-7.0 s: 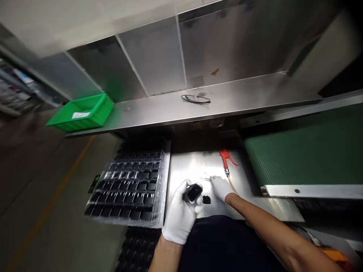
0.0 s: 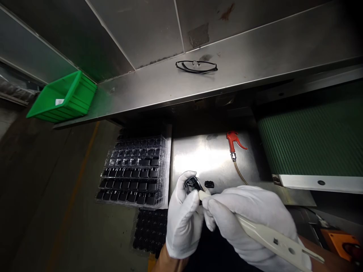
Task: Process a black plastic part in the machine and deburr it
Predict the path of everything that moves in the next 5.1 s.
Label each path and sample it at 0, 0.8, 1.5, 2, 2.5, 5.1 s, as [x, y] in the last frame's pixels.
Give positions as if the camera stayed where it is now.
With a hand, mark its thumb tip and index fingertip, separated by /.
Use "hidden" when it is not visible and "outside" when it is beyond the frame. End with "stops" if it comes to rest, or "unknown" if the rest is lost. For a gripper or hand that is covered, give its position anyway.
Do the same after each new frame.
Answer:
small black plastic part: [193, 186] [195, 184] [193, 186] [186, 185] [184, 176] [186, 177]
white-handled deburring knife: [251, 227] [256, 224] [255, 232] hidden hidden [235, 183]
left hand: [200, 189]/[196, 174] [199, 185]/[193, 169] [196, 189]/[184, 168] [186, 188]/[182, 172] [188, 178]/[185, 170] unknown
right hand: [215, 201]/[216, 221] [223, 202]/[214, 214] [225, 212]/[214, 217] unknown

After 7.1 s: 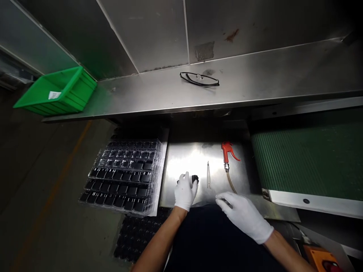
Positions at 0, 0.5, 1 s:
small black plastic part: [179, 181] [179, 185] [184, 203]
left hand: [197, 181]/[191, 174] [179, 176]/[180, 176] unknown
right hand: [219, 199]/[215, 201] [202, 200]/[198, 197] [192, 213]/[187, 211]

